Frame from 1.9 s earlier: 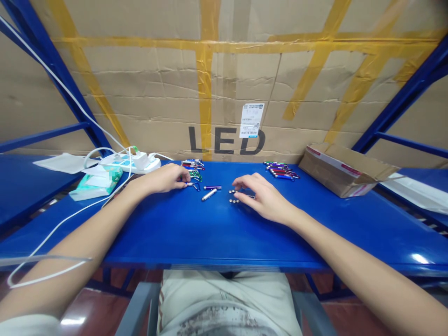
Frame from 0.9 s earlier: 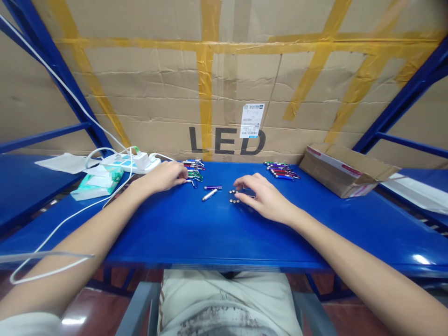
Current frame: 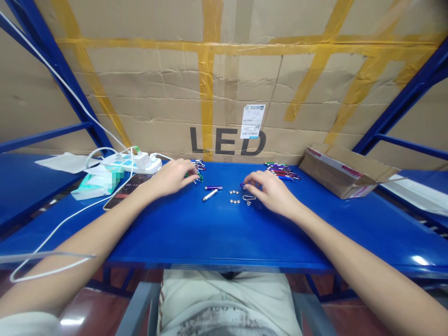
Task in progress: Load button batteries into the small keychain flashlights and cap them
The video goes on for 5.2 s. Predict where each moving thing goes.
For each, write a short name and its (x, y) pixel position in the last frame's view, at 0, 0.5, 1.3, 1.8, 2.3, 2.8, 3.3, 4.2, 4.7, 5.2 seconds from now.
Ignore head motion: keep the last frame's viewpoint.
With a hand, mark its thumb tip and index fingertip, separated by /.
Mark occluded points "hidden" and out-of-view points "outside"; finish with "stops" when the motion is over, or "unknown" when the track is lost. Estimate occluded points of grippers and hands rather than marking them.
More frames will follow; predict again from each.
silver-white flashlight body: (210, 194) (214, 196) (220, 196) (224, 197) (225, 197) (225, 197) (226, 196) (221, 195) stops
left hand: (199, 176)/(195, 177) (213, 197)/(214, 195) (220, 200)/(221, 197) (224, 201)/(226, 199) (226, 203)/(227, 199) (228, 201)/(226, 198) (230, 200)/(229, 196) (220, 194)/(224, 193) (219, 197)/(226, 198) (218, 190)/(223, 191)
right hand: (246, 185)/(245, 187) (237, 202)/(236, 202) (239, 196)/(241, 200) (239, 195)/(235, 193) (235, 195)/(236, 194) (230, 199)/(233, 197) (229, 201)/(234, 197) (238, 188)/(237, 191) (236, 195)/(236, 196) (233, 200)/(231, 199)

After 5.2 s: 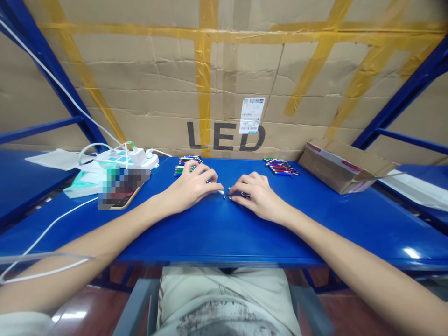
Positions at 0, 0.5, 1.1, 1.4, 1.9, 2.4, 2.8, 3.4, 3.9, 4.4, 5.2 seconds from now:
silver-white flashlight body: (219, 190) (213, 181) (213, 178) (214, 179) (215, 182) (217, 183) (221, 184) (224, 185) (224, 185) (223, 181) (220, 192)
left hand: (216, 187)/(222, 188) (212, 180)/(217, 179) (212, 178)/(215, 176) (212, 178)/(215, 177) (214, 182)/(218, 181) (216, 184)/(219, 182) (221, 187)/(221, 185) (223, 187)/(225, 183) (224, 187)/(226, 183) (220, 182)/(224, 179) (220, 195)/(226, 195)
right hand: (232, 196)/(229, 195) (229, 195)/(222, 193) (234, 188)/(225, 190) (234, 190)/(226, 193) (237, 194)/(235, 197) (237, 195)/(236, 197) (235, 188)/(234, 189) (233, 188)/(230, 186) (231, 189)/(228, 186) (237, 182)/(234, 184) (234, 192)/(234, 196)

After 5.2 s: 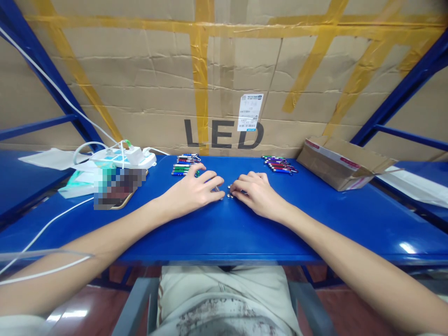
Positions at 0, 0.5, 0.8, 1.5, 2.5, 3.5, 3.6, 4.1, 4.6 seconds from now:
silver-white flashlight body: (218, 190) (217, 180) (217, 178) (220, 181) (221, 187) (221, 193) (220, 196) (219, 188) (219, 183)
left hand: (219, 193)/(224, 194) (213, 179)/(219, 177) (213, 180)/(219, 177) (218, 185)/(219, 182) (220, 189)/(223, 187) (217, 190)/(224, 190) (215, 192)/(222, 193) (215, 188)/(221, 185) (216, 186)/(221, 183)
right hand: (233, 191)/(232, 194) (225, 201)/(218, 199) (225, 201)/(223, 203) (233, 185)/(231, 185) (230, 189)/(226, 191) (236, 181)/(233, 183) (234, 184)/(232, 188) (230, 198)/(228, 200) (232, 205)/(233, 207)

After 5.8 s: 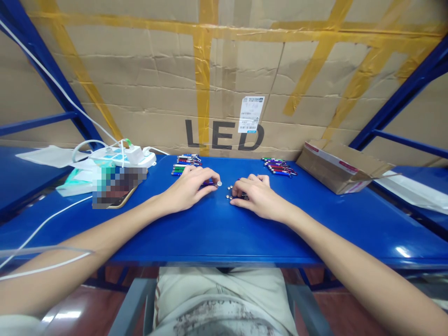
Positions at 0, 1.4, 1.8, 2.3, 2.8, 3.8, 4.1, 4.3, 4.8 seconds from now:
silver-white flashlight body: (218, 183) (219, 184) (218, 184) (219, 184) (222, 187) stops
left hand: (217, 186)/(218, 184) (218, 189)/(219, 186) (217, 188)/(220, 186) (218, 188)/(220, 186) (221, 192)/(223, 188) (224, 193)/(223, 191) (224, 192)/(223, 190) (223, 192)/(223, 191) (221, 189)/(223, 187)
right hand: (231, 200)/(235, 198) (232, 198)/(234, 200) (233, 195)/(231, 195) (231, 189)/(232, 188) (228, 190)/(229, 187) (225, 192)/(230, 191) (225, 192)/(231, 191) (225, 194)/(230, 192) (228, 192)/(234, 187)

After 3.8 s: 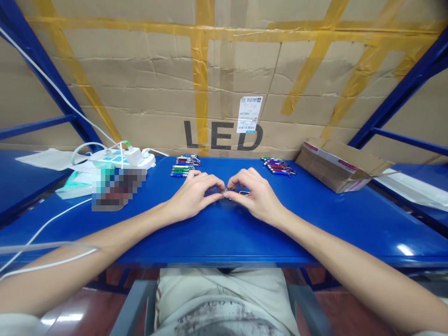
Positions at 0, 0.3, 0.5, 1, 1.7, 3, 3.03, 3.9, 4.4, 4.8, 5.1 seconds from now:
silver button battery: (225, 192) (224, 193) (224, 193) (223, 189) hidden (229, 185) stops
left hand: (224, 193)/(223, 191) (224, 193)/(222, 190) (223, 193)/(223, 191) (221, 189)/(222, 188) (217, 193)/(225, 196) (217, 186)/(223, 183) (217, 186)/(223, 183) (221, 190)/(224, 186) (224, 191)/(226, 189) (227, 194)/(228, 189) (229, 195)/(228, 190)
right hand: (224, 193)/(230, 191) (225, 193)/(230, 192) (225, 194)/(229, 193) (227, 192)/(233, 188) (232, 191)/(233, 193) (230, 186)/(231, 186) (231, 186)/(231, 186) (229, 188)/(230, 186) (227, 187)/(228, 184) stops

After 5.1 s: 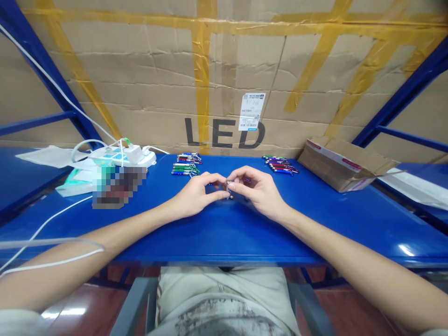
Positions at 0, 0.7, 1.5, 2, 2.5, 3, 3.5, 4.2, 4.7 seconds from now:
silver button battery: (231, 197) (231, 197) hidden hidden (232, 182) (228, 185) (228, 186) (229, 186) (225, 182)
left hand: (231, 194)/(229, 189) (230, 191)/(226, 189) (222, 189)/(222, 184) (221, 188)/(221, 182) (224, 190)/(221, 186) (227, 193)/(225, 187) (230, 195)/(227, 192) (230, 193)/(227, 190) (226, 189)/(224, 185)
right hand: (227, 186)/(229, 182) (227, 186)/(228, 183) (230, 197)/(230, 196) (232, 191)/(234, 193) (231, 184)/(233, 180) (227, 185)/(232, 185) (226, 188)/(228, 185) (224, 188)/(228, 187) (233, 182)/(231, 185)

